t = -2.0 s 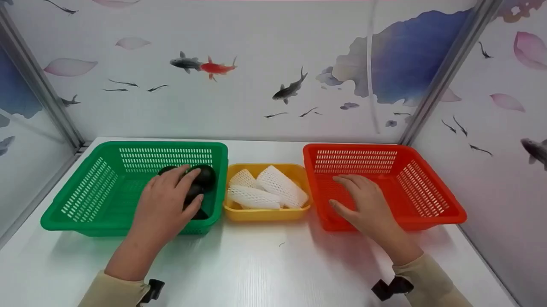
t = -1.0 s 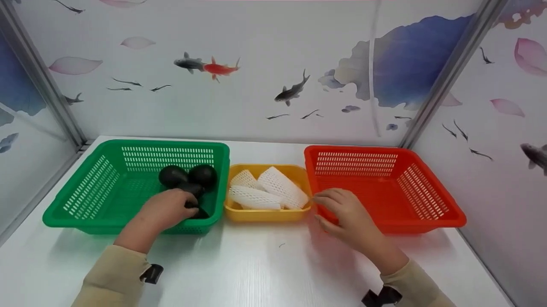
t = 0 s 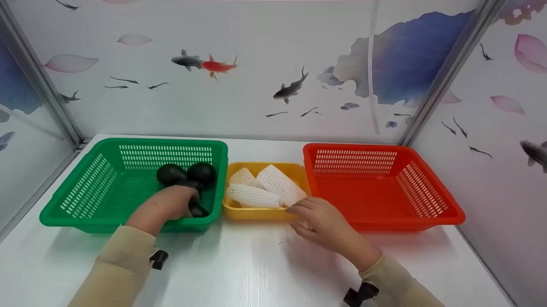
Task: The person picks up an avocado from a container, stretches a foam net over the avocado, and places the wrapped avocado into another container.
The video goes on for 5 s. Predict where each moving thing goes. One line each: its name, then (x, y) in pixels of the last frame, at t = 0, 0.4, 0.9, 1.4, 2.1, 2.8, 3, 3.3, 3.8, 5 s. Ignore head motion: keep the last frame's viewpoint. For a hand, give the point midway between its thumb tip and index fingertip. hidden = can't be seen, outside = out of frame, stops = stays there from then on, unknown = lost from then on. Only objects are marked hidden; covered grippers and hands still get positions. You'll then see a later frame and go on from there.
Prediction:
dark avocado: (197, 210) (196, 208) (196, 200) (202, 185) (239, 188) (257, 208) (259, 212) (261, 220) (262, 235) (274, 244)
left hand: (202, 211) (202, 210) (204, 200) (213, 186) (241, 187) (259, 206) (262, 211) (266, 219) (266, 234) (272, 245)
right hand: (292, 219) (284, 220) (282, 222) (278, 222) (277, 213) (276, 214) (276, 216) (275, 223) (275, 236) (285, 244)

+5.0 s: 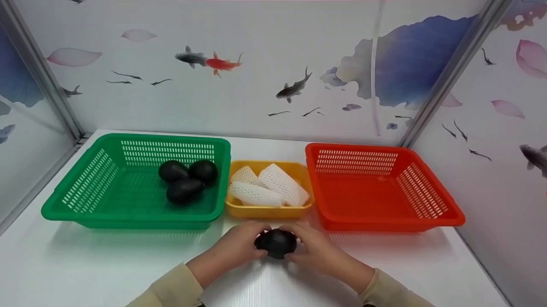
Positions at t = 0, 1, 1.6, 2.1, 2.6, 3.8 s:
left hand: (274, 244) (274, 239) (274, 242) (271, 237) (270, 234) (272, 217)
right hand: (287, 243) (286, 239) (286, 238) (286, 234) (288, 232) (279, 214)

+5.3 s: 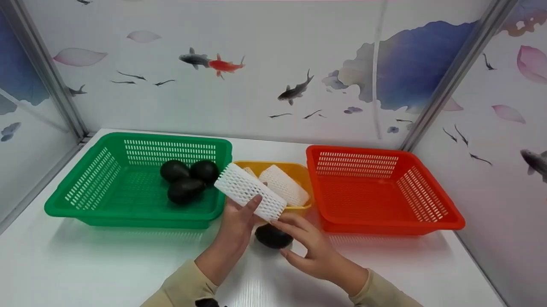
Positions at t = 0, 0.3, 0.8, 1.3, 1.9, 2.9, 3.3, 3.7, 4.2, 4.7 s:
dark avocado: (273, 236) (273, 236) (274, 235) (272, 232) (274, 229) (286, 210) (283, 207) (279, 206) (278, 203) (273, 205)
white foam net sleeve: (250, 193) (244, 195) (243, 195) (248, 198) (245, 188) (240, 185) (243, 186) (246, 183) stops
left hand: (256, 185) (253, 190) (254, 190) (257, 191) (254, 179) (245, 175) (251, 178) (258, 179) stops
right hand: (280, 237) (281, 241) (283, 235) (279, 233) (280, 230) (293, 214) (290, 210) (287, 210) (287, 206) (291, 212)

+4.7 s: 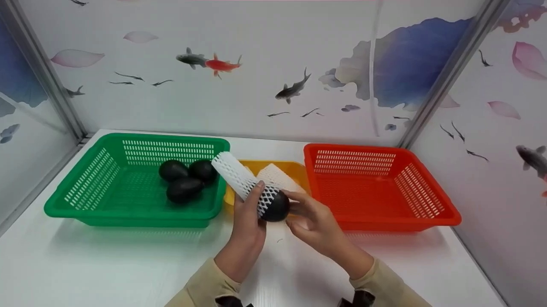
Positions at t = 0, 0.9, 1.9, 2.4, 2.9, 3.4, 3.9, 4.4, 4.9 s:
dark avocado: (271, 203) (272, 201) (273, 192) (274, 187) (272, 184) (270, 182) (280, 182) (287, 183) (299, 183)
white foam net sleeve: (244, 182) (250, 184) (263, 185) (269, 185) (271, 186) (269, 178) (280, 180) (287, 181) (299, 181)
left hand: (258, 179) (266, 181) (279, 186) (285, 187) (286, 189) (278, 187) (276, 189) (276, 184) (289, 190)
right hand: (288, 210) (293, 207) (294, 205) (293, 199) (296, 200) (298, 195) (299, 187) (303, 187) (306, 188)

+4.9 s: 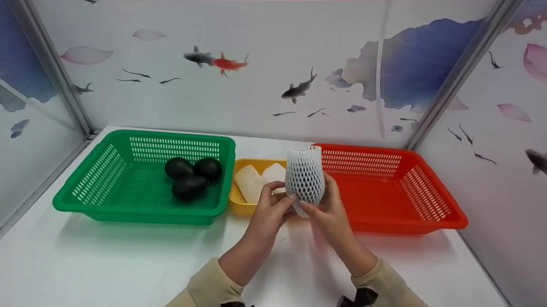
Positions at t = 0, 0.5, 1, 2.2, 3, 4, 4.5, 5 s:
dark avocado: (304, 182) (311, 182) (318, 183) (352, 180) (346, 181) (342, 177) (337, 178) (335, 178)
white foam net sleeve: (304, 181) (311, 181) (318, 181) (351, 178) (346, 179) (342, 176) (336, 177) (335, 177)
left hand: (294, 189) (295, 189) (308, 197) (347, 224) stops
right hand: (311, 187) (319, 183) (326, 183) (364, 172) (350, 171) (343, 171) (338, 173) (337, 175)

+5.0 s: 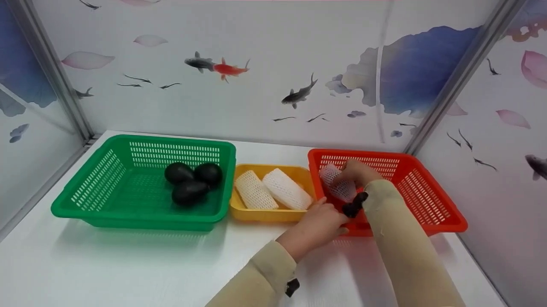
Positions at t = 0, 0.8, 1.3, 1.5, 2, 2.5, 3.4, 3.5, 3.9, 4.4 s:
left hand: (352, 231) (351, 230) (351, 231) (350, 232) (340, 223) (307, 210) (249, 165) (242, 164) (223, 169) (211, 176)
right hand: (337, 180) (334, 180) (331, 178) (329, 178) (327, 179) (317, 182) (262, 200) (251, 204) (229, 217) (223, 223)

